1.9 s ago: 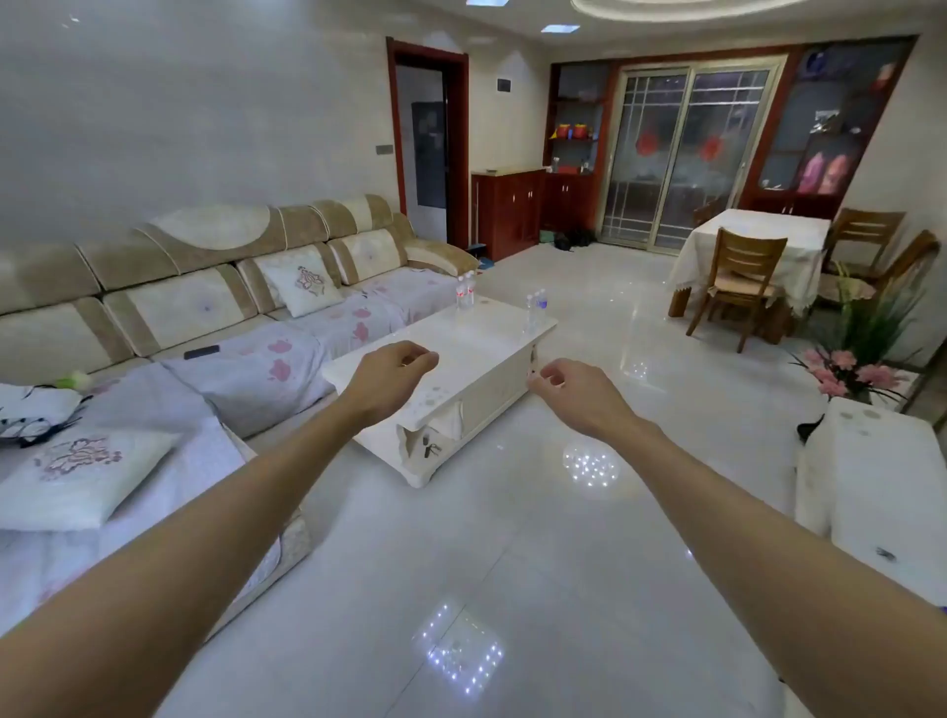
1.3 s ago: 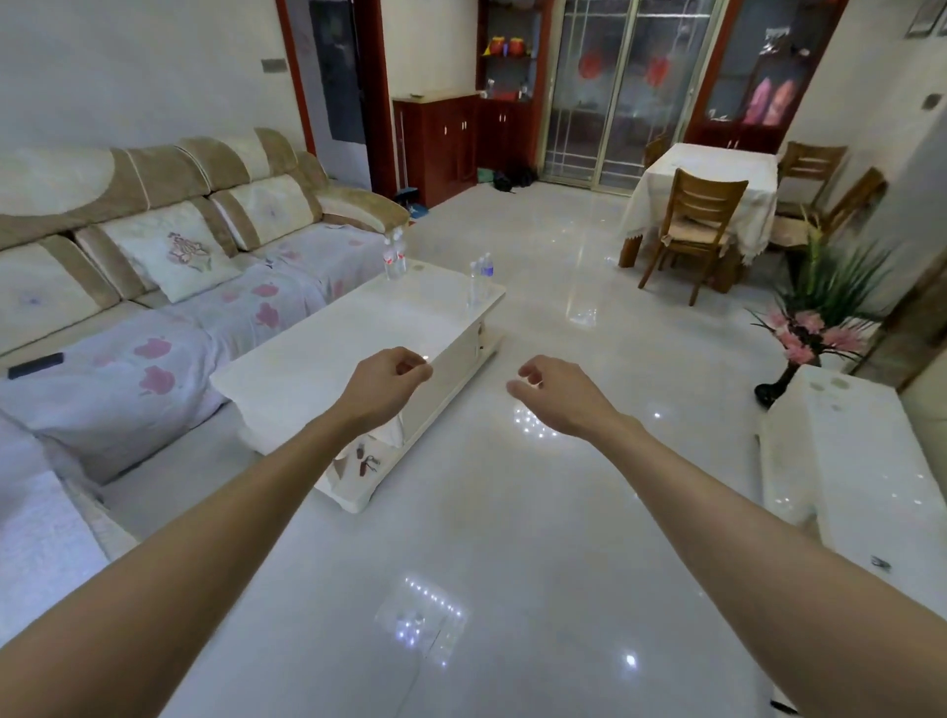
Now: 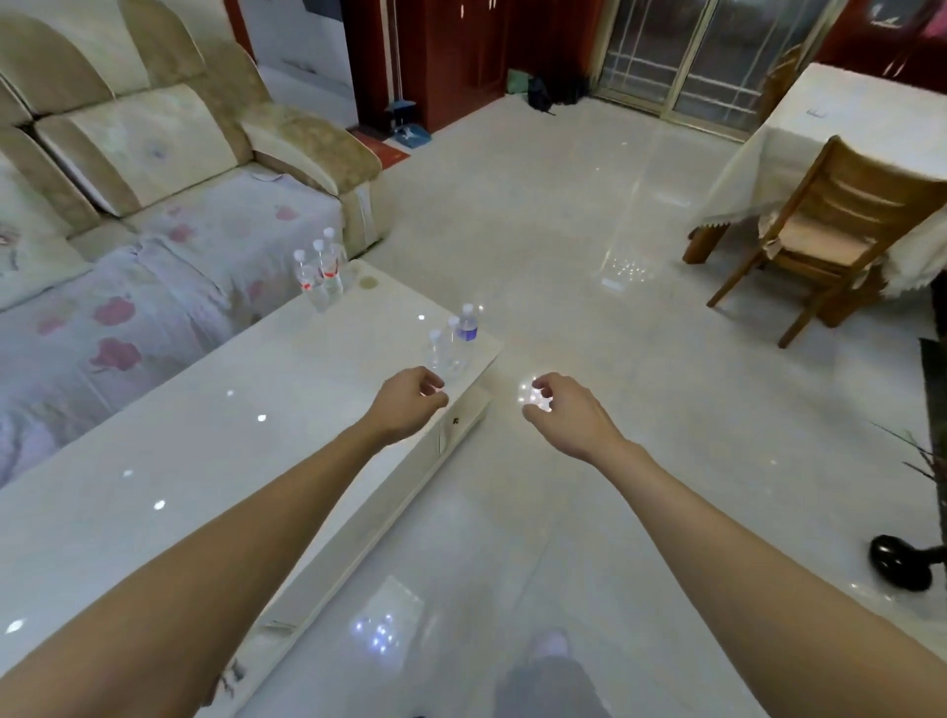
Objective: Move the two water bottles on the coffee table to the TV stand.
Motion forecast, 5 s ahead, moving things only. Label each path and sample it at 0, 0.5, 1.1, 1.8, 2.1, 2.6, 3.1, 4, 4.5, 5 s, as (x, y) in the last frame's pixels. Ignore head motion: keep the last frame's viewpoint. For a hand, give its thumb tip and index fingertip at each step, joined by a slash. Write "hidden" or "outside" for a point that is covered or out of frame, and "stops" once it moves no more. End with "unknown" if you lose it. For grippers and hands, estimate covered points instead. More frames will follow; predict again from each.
blue-label water bottle: (468, 326) (468, 326) (467, 323) (471, 341) (487, 325) (560, 374) (821, 467) outside outside outside
clear unlabeled water bottle: (453, 339) (453, 339) (458, 333) (462, 347) (500, 359) (589, 386) (911, 474) outside outside outside
left hand: (444, 393)/(440, 385) (481, 309)/(467, 307) (467, 303)/(447, 304) (470, 328)/(461, 325) (499, 312)/(486, 311) (619, 361)/(607, 365) (925, 442)/(937, 462) outside outside outside
right hand: (524, 407)/(536, 386) (523, 300)/(519, 290) (474, 296)/(456, 289) (479, 310)/(468, 313) (500, 295)/(487, 300) (582, 344)/(576, 353) (853, 446)/(851, 466) outside outside outside

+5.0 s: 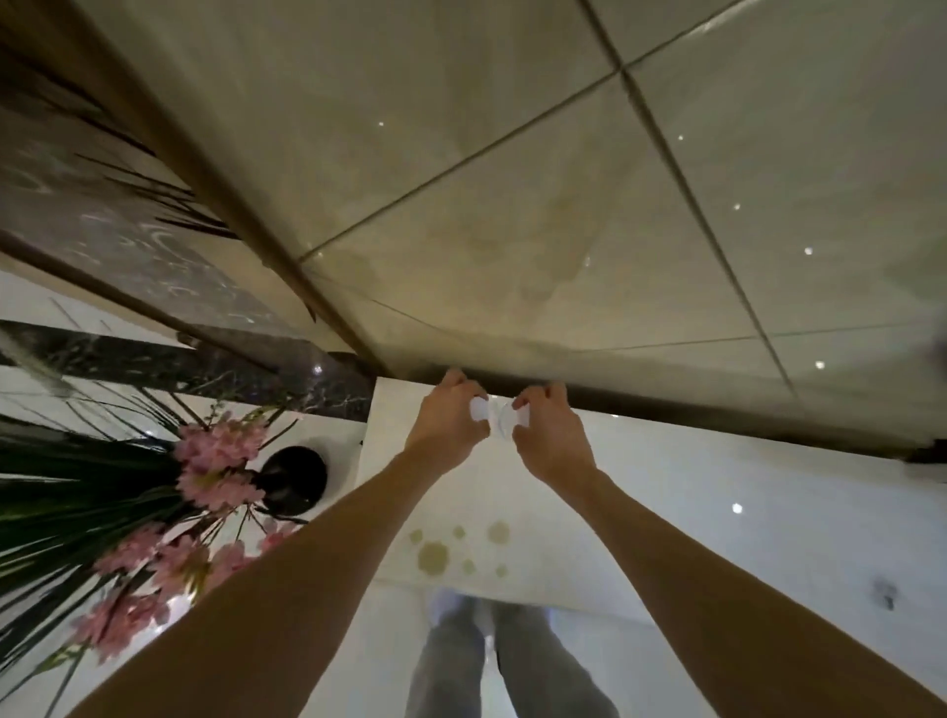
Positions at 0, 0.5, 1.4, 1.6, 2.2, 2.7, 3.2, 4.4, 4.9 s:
left hand: (487, 411)/(483, 395) (494, 421)/(485, 390) (808, 584)/(778, 533) outside unknown
right hand: (519, 425)/(521, 403) (515, 422)/(519, 397) (872, 647)/(875, 586) outside unknown

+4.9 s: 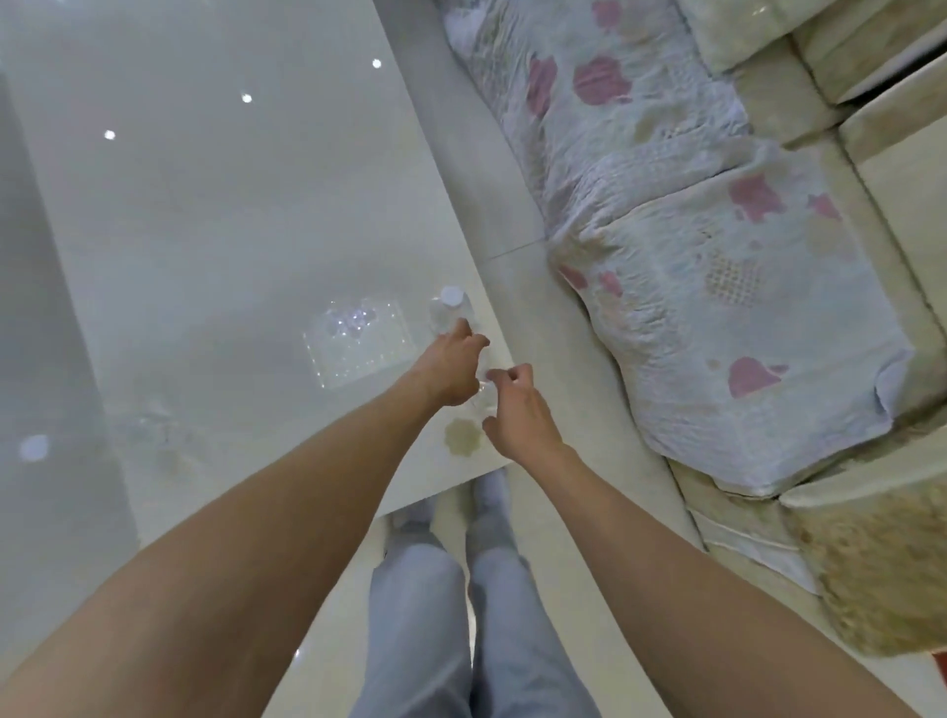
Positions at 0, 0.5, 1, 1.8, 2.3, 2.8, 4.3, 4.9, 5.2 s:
red-label water bottle: (444, 387) (422, 418) (221, 618) outside outside outside outside hidden hidden
red-label water bottle: (490, 392) (491, 415) (318, 558) outside outside outside outside outside hidden
left hand: (473, 374)/(482, 337) (409, 429)/(415, 419) (179, 695)/(160, 673) outside unknown
right hand: (493, 416)/(490, 373) (488, 436)/(484, 409) (298, 592)/(301, 560) outside outside outside outside outside outside

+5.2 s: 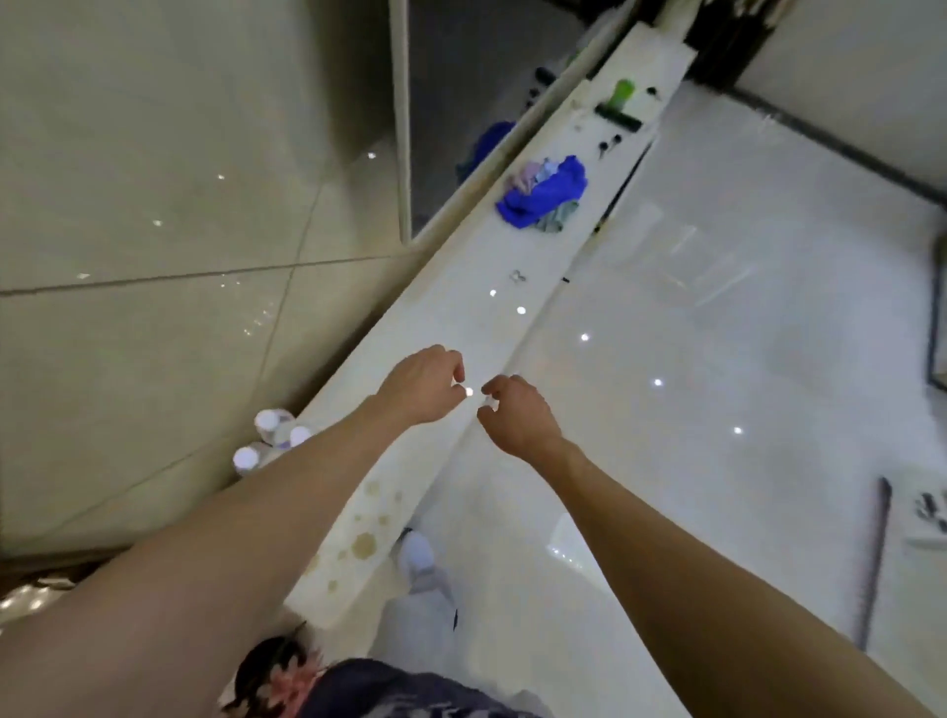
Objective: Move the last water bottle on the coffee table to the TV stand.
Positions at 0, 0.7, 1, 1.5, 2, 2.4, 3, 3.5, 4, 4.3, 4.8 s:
left hand: (459, 386)/(457, 378) outside outside outside outside outside outside outside outside outside outside
right hand: (485, 407)/(487, 387) outside outside outside outside outside outside outside outside outside outside

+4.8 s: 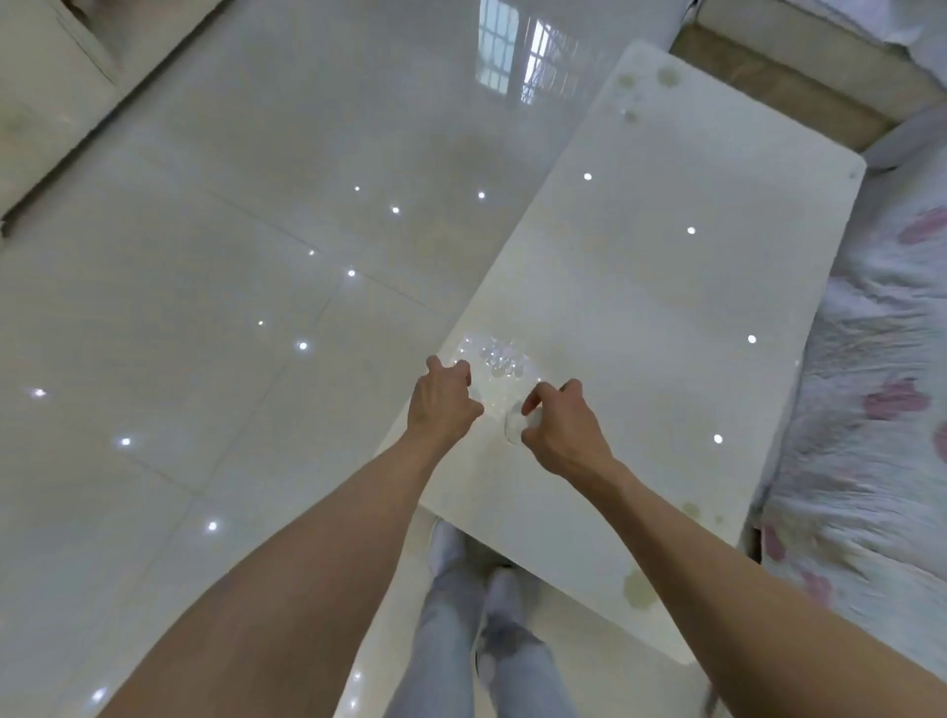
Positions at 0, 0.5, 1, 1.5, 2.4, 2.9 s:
clear unlabeled water bottle: (469, 391) (272, 434) outside outside outside outside
red-label water bottle: (519, 423) (333, 431) outside outside outside outside
left hand: (468, 404)/(464, 384) (217, 458)/(196, 425) outside outside outside outside
right hand: (536, 424)/(530, 410) (293, 444)/(280, 413) outside outside outside outside

